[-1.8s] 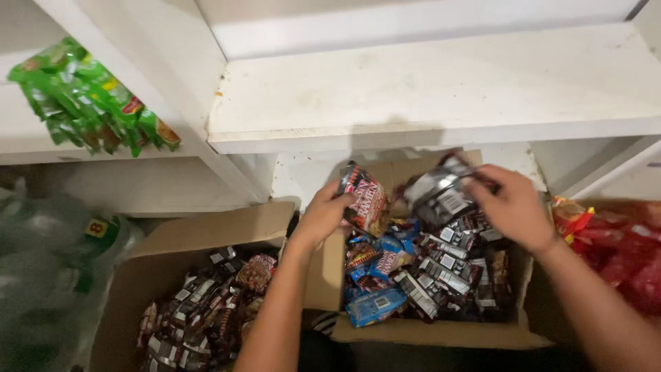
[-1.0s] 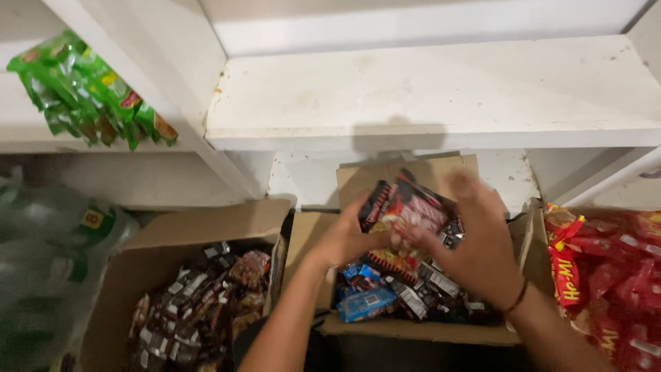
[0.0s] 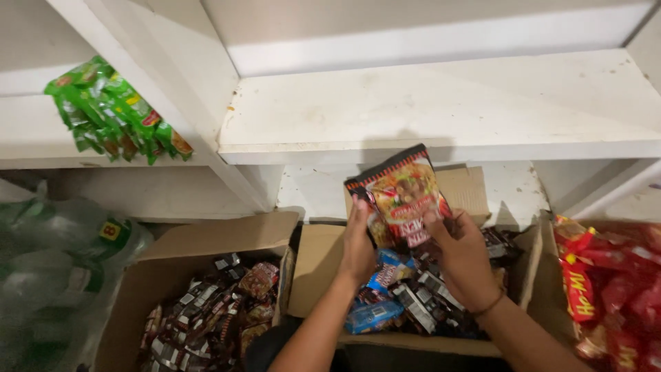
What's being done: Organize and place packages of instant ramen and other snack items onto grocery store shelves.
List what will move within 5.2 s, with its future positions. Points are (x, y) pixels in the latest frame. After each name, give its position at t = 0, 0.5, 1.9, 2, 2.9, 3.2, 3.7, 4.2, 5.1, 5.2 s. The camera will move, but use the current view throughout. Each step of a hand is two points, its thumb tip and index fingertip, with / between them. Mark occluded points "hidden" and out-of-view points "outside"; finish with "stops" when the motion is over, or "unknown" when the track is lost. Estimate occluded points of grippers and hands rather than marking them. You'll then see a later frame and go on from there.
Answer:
black and red Nissin ramen packet: (364, 202) (293, 157) (177, 41) (176, 40) (178, 37) (205, 63) hidden hidden hidden hidden
black and red Nissin ramen packet: (406, 196) (292, 142) (183, 42) (181, 39) (179, 35) (211, 57) hidden hidden (252, 69) (252, 69)
left hand: (360, 202)/(374, 188) (341, 174)/(316, 147) (214, 75)/(200, 65) (216, 77)/(198, 61) (216, 71)/(204, 62) (226, 89)/(213, 77) (357, 202)/(354, 188) (401, 261)/(399, 247) (390, 196)/(389, 188) (389, 195)/(387, 185)
right hand: (432, 218)/(434, 218) (349, 164)/(357, 133) (232, 80)/(219, 44) (233, 79)/(217, 45) (226, 74)/(223, 43) (251, 104)/(251, 82) (431, 269)/(432, 252) (440, 274)/(438, 256) (415, 299)/(410, 268) (417, 287)/(414, 268)

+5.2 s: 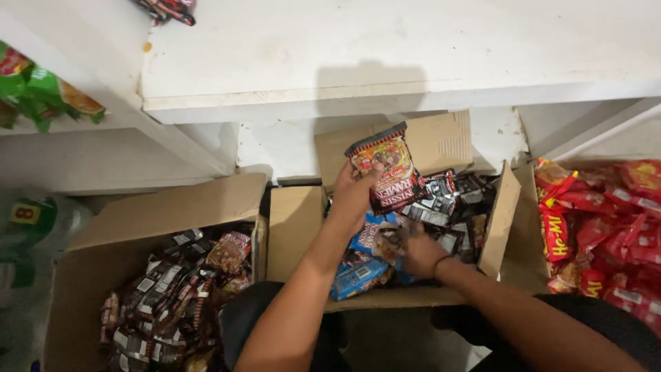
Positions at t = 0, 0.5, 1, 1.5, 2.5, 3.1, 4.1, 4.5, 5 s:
black and red Nissin ramen packet: (385, 168) (389, 152) (409, 150) (413, 157) (419, 163) (352, 147) outside outside outside
black and red Nissin ramen packet: (395, 243) (422, 187) (430, 186) (426, 199) (501, 178) (501, 157) outside outside outside
left hand: (379, 166)/(374, 152) (391, 173)/(386, 153) (384, 169)/(411, 163) (405, 183)/(402, 175) (421, 188)/(413, 163) (356, 166)/(340, 143) outside outside outside
right hand: (405, 255)/(400, 235) (460, 193)/(446, 163) (449, 187)/(443, 163) (418, 206)/(430, 172) (530, 149)/(492, 146) (514, 148)/(494, 140) (227, 15)/outside outside outside

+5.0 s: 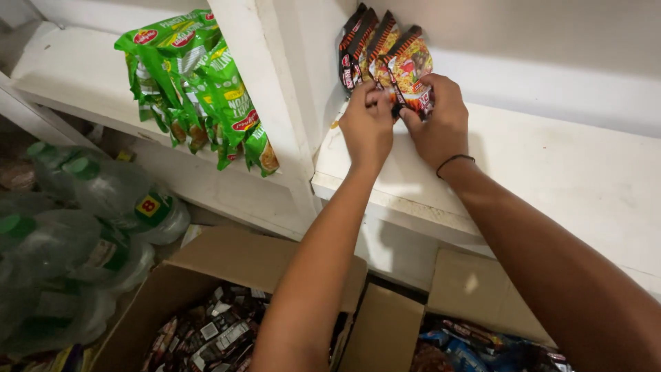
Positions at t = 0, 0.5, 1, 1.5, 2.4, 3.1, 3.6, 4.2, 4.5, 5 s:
black and red Nissin ramen packet: (383, 57) (386, 53) (385, 53) (392, 54) hidden (422, 106) stops
black and red Nissin ramen packet: (410, 70) (410, 69) (411, 65) (419, 64) (453, 133) stops
black and red Nissin ramen packet: hidden hidden hidden hidden hidden hidden (509, 326) (501, 325) (533, 358) (541, 361)
black and red Nissin ramen packet: hidden hidden hidden hidden hidden hidden hidden (540, 368) outside outside
left hand: (385, 92)/(377, 82) (379, 91)/(370, 65) (386, 104)/(379, 62) (389, 107)/(381, 62) (391, 154)/(385, 149) outside (515, 346)/(499, 319) (505, 322)/(509, 310) (522, 328)/(533, 330) (518, 337)/(545, 338)
right hand: (405, 113)/(425, 78) (404, 114)/(425, 70) (409, 112)/(418, 65) (409, 109)/(426, 64) outside/(577, 345) outside (512, 355)/(507, 329) outside/(553, 365) outside outside

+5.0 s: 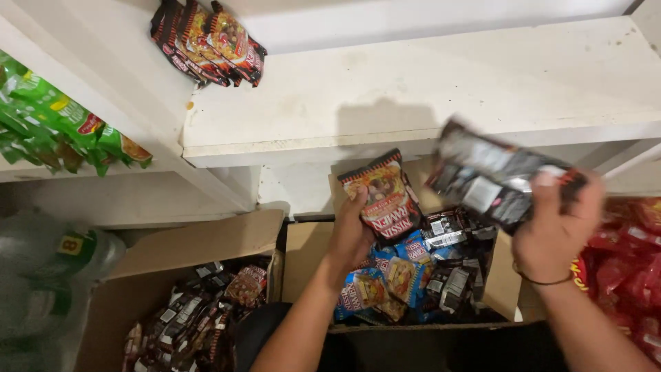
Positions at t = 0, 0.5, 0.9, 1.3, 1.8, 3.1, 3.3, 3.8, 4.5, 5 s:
black and red Nissin ramen packet: (382, 196) (372, 180) (389, 181) (390, 174) (425, 172) (425, 240) (399, 181) (371, 178) (279, 45) (230, 28)
black and red Nissin ramen packet: (498, 181) (400, 211) (417, 223) (457, 207) (427, 211) (430, 220) (407, 208) (412, 193) (321, 50) (260, 28)
left hand: (360, 187)/(383, 181) (390, 204)/(388, 190) (390, 204)/(397, 190) (374, 188)/(367, 174) (416, 244)/(403, 193) (424, 252)/(420, 205) (418, 227)/(399, 189) (395, 207)/(380, 173) (292, 69)/(280, 52) (241, 42)/(234, 46)
right hand: (532, 177)/(547, 175) (407, 253)/(413, 229) (426, 211)/(418, 200) (494, 189)/(461, 184) (443, 200)/(437, 186) (453, 220)/(446, 216) (501, 174)/(491, 157) (429, 206)/(442, 168) (316, 95)/(338, 42) (262, 58)/(274, 17)

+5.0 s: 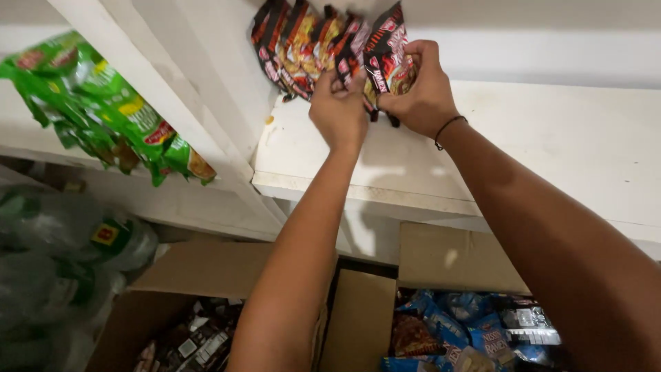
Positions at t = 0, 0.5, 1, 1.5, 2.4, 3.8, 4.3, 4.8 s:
black and red Nissin ramen packet: hidden hidden hidden hidden hidden outside (531, 334) (553, 348)
left hand: (361, 73)/(349, 73) (359, 69)/(343, 68) (358, 75)/(336, 59) (356, 71)/(345, 64) (362, 70)/(348, 77) outside/(509, 341) (542, 361)/(527, 327) outside/(547, 330)
right hand: (380, 95)/(409, 49) (371, 95)/(390, 37) (363, 82)/(387, 37) (369, 94)/(400, 37) (406, 107)/(405, 92) outside (546, 319)/(530, 315) (604, 310)/(588, 311)

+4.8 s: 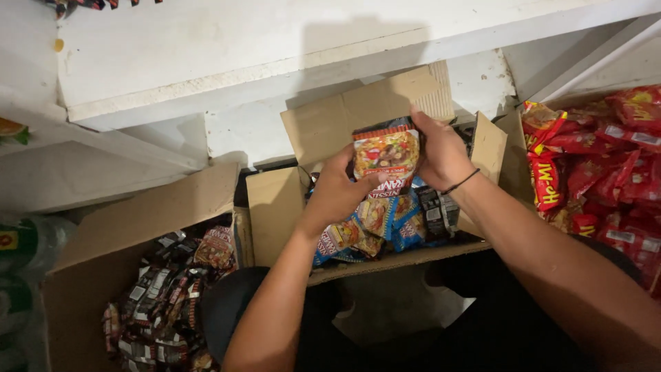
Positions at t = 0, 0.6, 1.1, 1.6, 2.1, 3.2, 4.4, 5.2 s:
black and red Nissin ramen packet: (386, 160) (358, 137) (364, 125) (338, 145) (343, 163) (377, 173) (359, 123) (347, 135)
black and red Nissin ramen packet: hidden hidden hidden hidden (407, 161) (365, 128) (376, 183) (378, 184)
left hand: (387, 174)/(377, 148) (319, 140)/(322, 145) (259, 132)/(306, 119) (321, 147)/(318, 132) (336, 157)/(281, 120) (372, 185)/(373, 168) (335, 163)/(346, 151) (332, 163)/(342, 143)
right hand: (417, 110)/(407, 118) (401, 131)/(410, 127) (394, 125)/(384, 121) (425, 206)/(423, 190) (406, 179)/(415, 170) (419, 114)/(401, 126) (408, 131)/(408, 130) (395, 121)/(395, 130)

